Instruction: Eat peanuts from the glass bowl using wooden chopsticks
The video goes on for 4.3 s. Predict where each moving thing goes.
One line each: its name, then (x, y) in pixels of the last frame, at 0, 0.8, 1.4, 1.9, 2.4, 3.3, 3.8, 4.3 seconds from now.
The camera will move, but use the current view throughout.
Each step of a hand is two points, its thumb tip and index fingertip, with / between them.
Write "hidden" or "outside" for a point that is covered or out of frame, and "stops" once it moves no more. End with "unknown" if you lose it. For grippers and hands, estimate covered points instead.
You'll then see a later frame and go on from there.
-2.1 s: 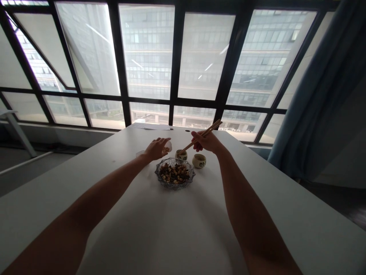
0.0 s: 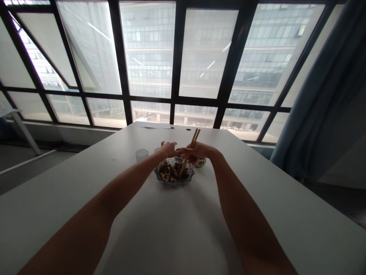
wooden chopsticks: (189, 152) (191, 146) (190, 146) (185, 150) (189, 146) (189, 148) (190, 147) (195, 140)
left hand: (182, 152)/(177, 146) (149, 162)/(142, 148) (147, 160)/(139, 150) (148, 161)/(140, 150) (147, 161)/(140, 150) (148, 160)/(141, 150) (148, 161)/(141, 150) (147, 162)/(147, 150)
right hand: (177, 150)/(187, 158) (178, 147)/(185, 153) (178, 150)/(185, 154) (175, 153)/(183, 157) (178, 148)/(184, 153) (177, 151)/(183, 157) (179, 150)/(185, 154) (184, 138)/(190, 145)

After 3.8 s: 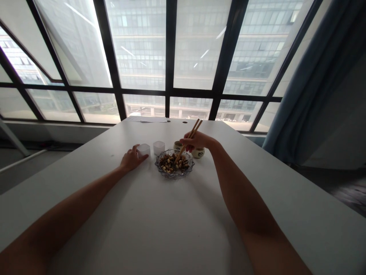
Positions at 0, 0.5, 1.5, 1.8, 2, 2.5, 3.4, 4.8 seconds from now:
wooden chopsticks: (189, 140) (193, 132) (196, 133) (198, 133) (199, 130) (200, 129) (206, 124) (190, 138)
ceramic teacup with black character: (178, 147) (178, 147) (178, 147) (178, 147) (178, 147) (178, 147) (182, 141) (178, 148)
left hand: (147, 155)/(139, 145) (146, 157)/(145, 145) (150, 147)/(142, 135) (163, 148)/(158, 135) (162, 147)/(164, 132) (170, 145)/(161, 135) (184, 148)/(184, 136) (150, 155)/(146, 143)
right hand: (177, 143)/(184, 147) (183, 130)/(188, 137) (183, 134)/(190, 140) (185, 133)/(192, 139) (186, 129)/(191, 136) (188, 127)/(194, 134) (193, 123)/(197, 130) (177, 141)/(184, 146)

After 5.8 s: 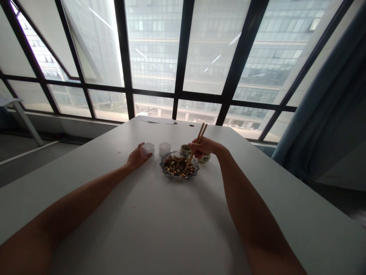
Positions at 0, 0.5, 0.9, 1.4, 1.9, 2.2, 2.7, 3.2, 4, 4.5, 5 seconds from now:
wooden chopsticks: (197, 144) (195, 144) (195, 144) (193, 144) (196, 142) (203, 136) (206, 136) (177, 137) (190, 142) (199, 145) (194, 150)
left hand: (151, 154)/(144, 143) (151, 154)/(145, 143) (152, 154)/(145, 143) (151, 154)/(145, 143) (152, 155)/(146, 142) (151, 155)/(151, 144) stops
right hand: (185, 147)/(193, 152) (184, 145)/(190, 150) (183, 146)/(190, 150) (181, 147)/(188, 151) (185, 143)/(191, 147) (194, 135)/(196, 141) (195, 134)/(198, 141) (163, 136)/(169, 143) (179, 142)/(186, 148) (187, 147)/(195, 153) (184, 150)/(192, 156)

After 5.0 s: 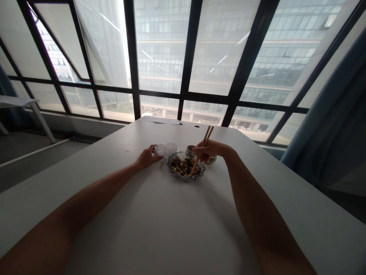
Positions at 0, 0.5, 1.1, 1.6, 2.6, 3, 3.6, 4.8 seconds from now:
wooden chopsticks: (201, 151) (204, 140) (202, 143) (206, 139) (207, 140) (214, 135) (216, 134) (229, 130)
ceramic teacup with black character: (191, 150) (191, 150) (191, 150) (191, 150) (191, 150) (191, 150) (191, 150) (196, 143)
left hand: (162, 157)/(157, 146) (162, 157)/(158, 146) (163, 158)/(158, 146) (162, 158)/(158, 146) (176, 148)/(171, 136) (176, 148)/(179, 134) (179, 150)/(175, 138) (198, 150)/(196, 137)
right hand: (191, 151)/(199, 157) (194, 137)/(199, 145) (190, 145)/(196, 150) (197, 136)/(200, 144) (197, 137)/(201, 144) (202, 134)/(205, 142) (203, 132)/(207, 140) (216, 127)/(217, 134)

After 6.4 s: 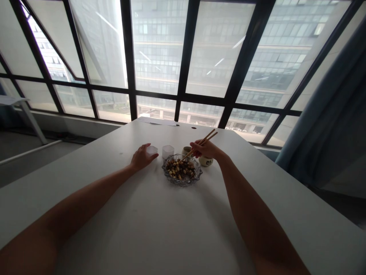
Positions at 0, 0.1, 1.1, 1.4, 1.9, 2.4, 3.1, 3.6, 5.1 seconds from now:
wooden chopsticks: (200, 144) (200, 144) (199, 145) (199, 145) (198, 147) (198, 146) (205, 141) (207, 138) (201, 141)
left hand: (157, 154)/(151, 144) (156, 154)/(150, 143) (156, 155)/(149, 144) (156, 154)/(149, 144) (156, 154)/(149, 144) (156, 154)/(149, 144) (158, 153)/(152, 141) (172, 152)/(170, 140) (177, 151)/(171, 141)
right hand: (187, 145)/(192, 152) (187, 145)/(192, 152) (187, 146)/(191, 152) (187, 148)/(190, 153) (186, 148)/(190, 154) (186, 148)/(190, 154) (193, 139)/(196, 146) (197, 134)/(198, 142) (190, 139)/(194, 148)

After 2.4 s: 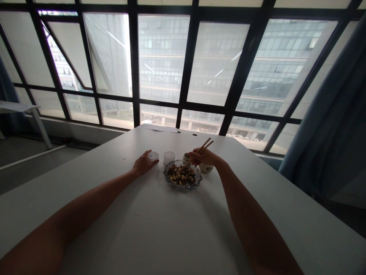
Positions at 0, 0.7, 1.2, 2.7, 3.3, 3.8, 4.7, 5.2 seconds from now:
wooden chopsticks: (198, 153) (204, 148) (207, 145) (201, 148) (205, 147) (220, 142) (225, 145) (230, 144)
left hand: (157, 160)/(151, 150) (159, 159)/(154, 147) (174, 158)/(172, 146) (178, 157)/(172, 147) (158, 159)/(154, 149) (156, 161)/(151, 150) (208, 170)/(205, 153) (206, 173)/(212, 155)
right hand: (187, 154)/(191, 160) (193, 145)/(196, 152) (197, 141)/(198, 148) (191, 146)/(195, 155) (194, 144)/(197, 152) (212, 139)/(213, 146) (218, 142)/(222, 150) (223, 141)/(225, 149)

